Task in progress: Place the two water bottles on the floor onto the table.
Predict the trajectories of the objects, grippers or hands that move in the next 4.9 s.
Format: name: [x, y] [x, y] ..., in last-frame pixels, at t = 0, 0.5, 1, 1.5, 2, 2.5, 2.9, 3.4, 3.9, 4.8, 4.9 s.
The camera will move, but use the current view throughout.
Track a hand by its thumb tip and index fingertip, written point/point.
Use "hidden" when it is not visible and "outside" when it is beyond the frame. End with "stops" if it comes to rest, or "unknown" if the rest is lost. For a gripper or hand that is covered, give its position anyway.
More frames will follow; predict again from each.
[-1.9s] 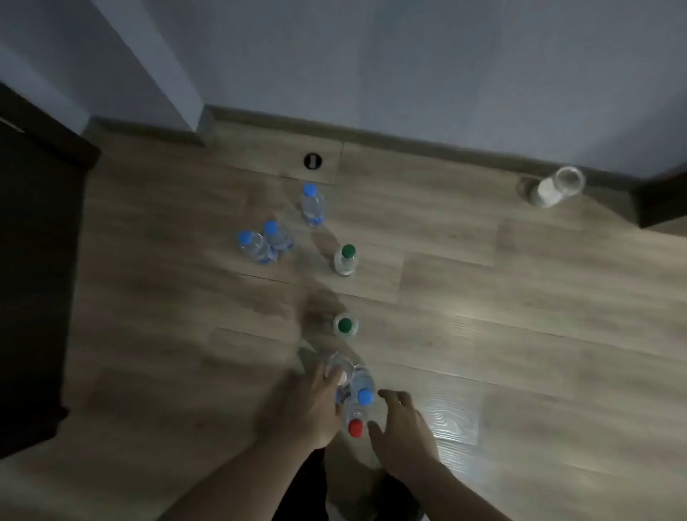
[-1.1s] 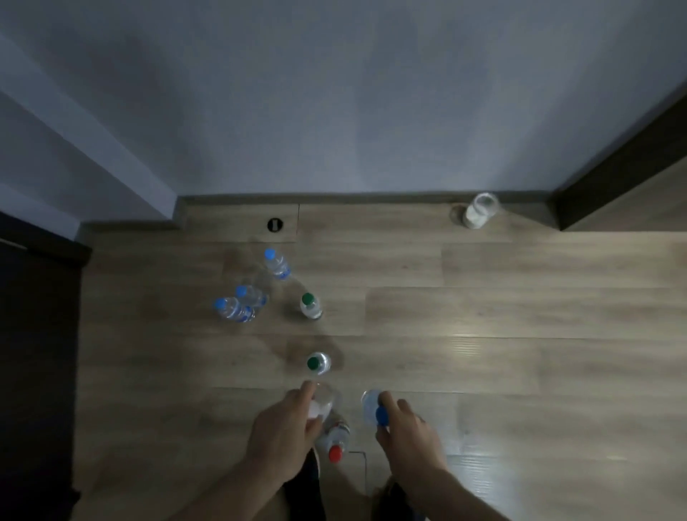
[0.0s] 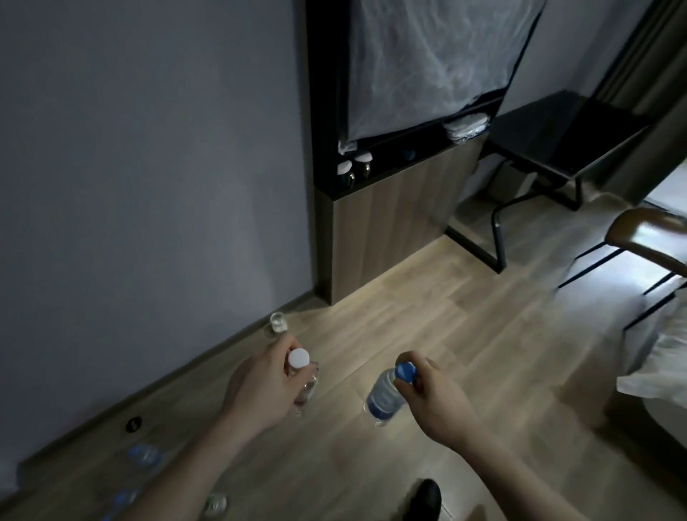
white-capped water bottle: [304, 378] [400, 303] [477, 241] [558, 189] [556, 172] [544, 162] [546, 154] [542, 157] [543, 157] [546, 146] [548, 142]
blue-capped water bottle: [388, 394] [562, 289] [633, 204] [685, 141] outside [665, 94] [649, 88] [630, 87] [629, 89] [629, 74] [630, 71]
left hand: [309, 366]/[291, 364] [469, 260]/[455, 258] [564, 176]/[545, 176] [640, 118]/[629, 118] [645, 104]/[634, 104] [619, 94]/[607, 96] [607, 92]/[597, 96] [595, 101]/[591, 100] [596, 98]/[580, 100] [596, 93]/[587, 95] [597, 89]/[588, 91]
right hand: [394, 379]/[394, 371] [549, 277]/[544, 266] [621, 196]/[617, 188] [676, 142]/[679, 136] outside [655, 100]/[654, 96] [640, 94]/[639, 91] [618, 97]/[615, 94] [615, 99]/[614, 95] [616, 86]/[615, 82] [617, 81]/[616, 78]

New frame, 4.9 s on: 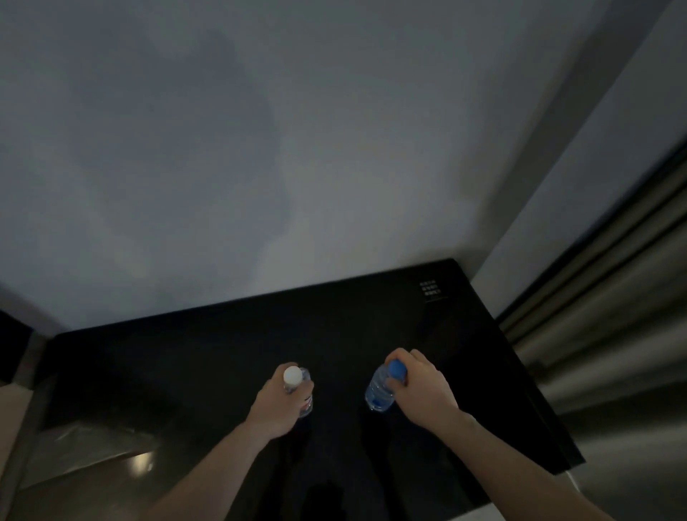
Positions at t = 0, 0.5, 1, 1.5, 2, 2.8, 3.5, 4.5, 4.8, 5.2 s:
white-capped water bottle: [302, 392] [356, 349] [387, 330] [417, 332] [425, 335] [425, 335] hidden hidden hidden hidden
blue-capped water bottle: [383, 387] [462, 318] [494, 303] [497, 306] [482, 316] hidden hidden hidden hidden hidden
left hand: [310, 379]/[302, 365] [388, 329]/[373, 318] [426, 309]/[408, 299] [460, 320]/[433, 301] [270, 407]/[259, 371] outside unknown
right hand: [392, 374]/[387, 366] [461, 310]/[461, 299] [493, 298]/[492, 293] [498, 307]/[508, 285] [336, 375]/[327, 353] outside outside unknown

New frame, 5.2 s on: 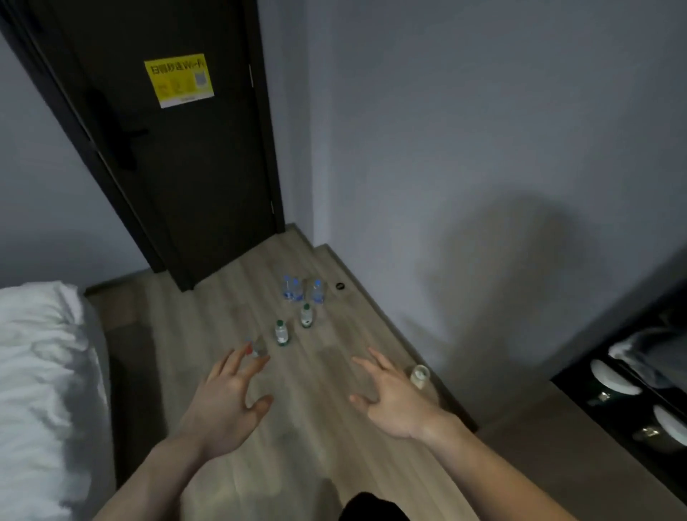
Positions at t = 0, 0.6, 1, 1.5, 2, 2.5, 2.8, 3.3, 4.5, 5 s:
blue-capped water bottle: [252, 349] [252, 349] [252, 349] [252, 349] [252, 349] [252, 349] [252, 349] hidden [225, 271] [244, 340]
red-capped water bottle: [255, 348] [255, 348] [255, 348] [255, 348] [255, 348] [255, 348] [255, 348] [251, 345] [200, 312] [205, 438]
left hand: [272, 395]/[268, 350] [251, 268]/[257, 249] [244, 239]/[249, 226] [221, 234]/[233, 229] [206, 254]/[218, 251] [230, 305]/[237, 303] [240, 331]/[253, 331] [244, 331]/[249, 332] [211, 254]/[214, 246] [231, 323]/[235, 313]
right hand: [349, 394]/[351, 352] [308, 273]/[318, 255] [297, 241]/[304, 230] [251, 247]/[268, 244] [236, 275]/[256, 271] [242, 319]/[253, 320] [243, 337]/[253, 341] [250, 341]/[254, 341] [186, 288]/[196, 299] [199, 415]/[204, 426]

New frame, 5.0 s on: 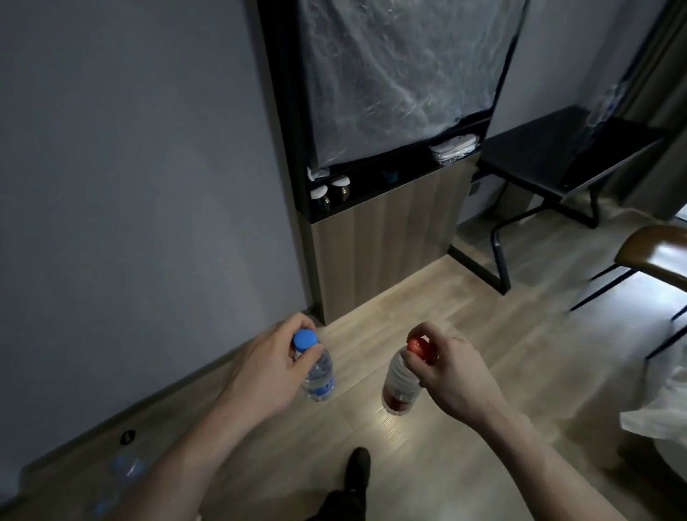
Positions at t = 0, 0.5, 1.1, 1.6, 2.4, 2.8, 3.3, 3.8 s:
blue-capped water bottle: [315, 368] [429, 241] [547, 173] [597, 138] [626, 96] [641, 95] [613, 95] [614, 89]
red-capped water bottle: [405, 379] [500, 267] [597, 209] [641, 162] [658, 131] [672, 120] [635, 115] [635, 111]
left hand: [320, 345]/[310, 340] [440, 223]/[430, 219] [557, 156]/[547, 156] [595, 127]/[588, 125] [621, 98]/[616, 96] [629, 101]/[626, 99] [600, 106]/[598, 102] [600, 103]/[599, 99]
right hand: [403, 354]/[410, 346] [507, 236]/[514, 228] [613, 173]/[620, 171] [655, 129]/[659, 132] [671, 104]/[677, 106] [680, 101]/[685, 98] [647, 94]/[649, 94] [643, 89]/[644, 90]

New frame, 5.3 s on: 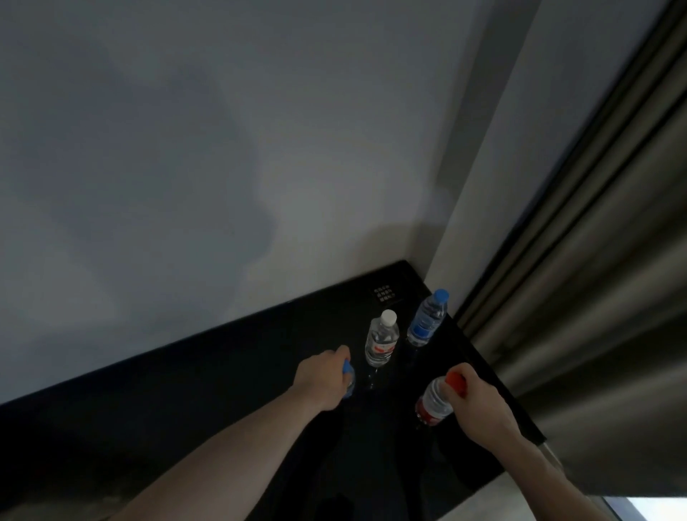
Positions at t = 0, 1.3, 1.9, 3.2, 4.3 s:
blue-capped water bottle: [347, 379] [141, 514] hidden hidden hidden
left hand: [351, 372]/[350, 360] outside unknown
right hand: [442, 384]/[446, 380] outside outside unknown

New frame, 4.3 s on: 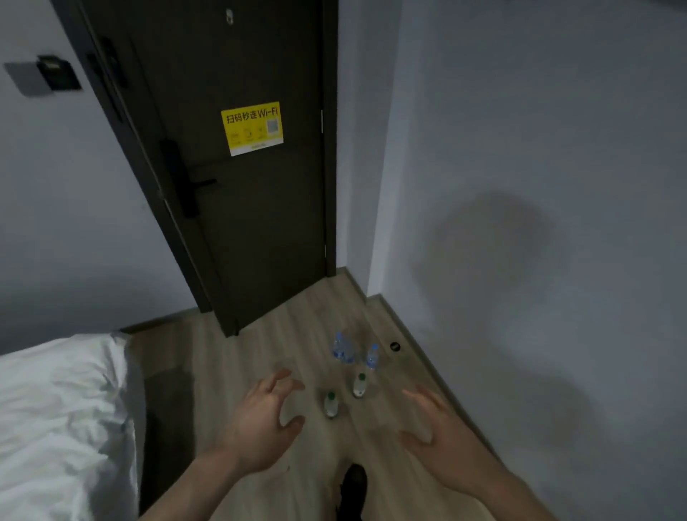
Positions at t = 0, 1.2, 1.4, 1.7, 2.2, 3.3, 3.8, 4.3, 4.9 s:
green-capped water bottle: [360, 385] [360, 385] [360, 385] [360, 385] [358, 389] [330, 282] [370, 315] [426, 417] outside
green-capped water bottle: [332, 404] [332, 404] [332, 404] [332, 404] [332, 403] [332, 301] [365, 348] [406, 507] outside
left hand: [307, 410]/[308, 378] [333, 282]/[339, 276] [332, 308]/[339, 307] [343, 345]/[351, 345] [360, 376]/[366, 376] [327, 264]/[332, 261] [367, 290]/[371, 281] [432, 396]/[435, 382] outside
right hand: [399, 430]/[399, 385] [368, 313]/[380, 311] [356, 333]/[368, 334] [339, 368]/[348, 371] [332, 388]/[342, 393] [333, 278]/[339, 281] [362, 315]/[368, 321] [417, 468]/[422, 479] outside

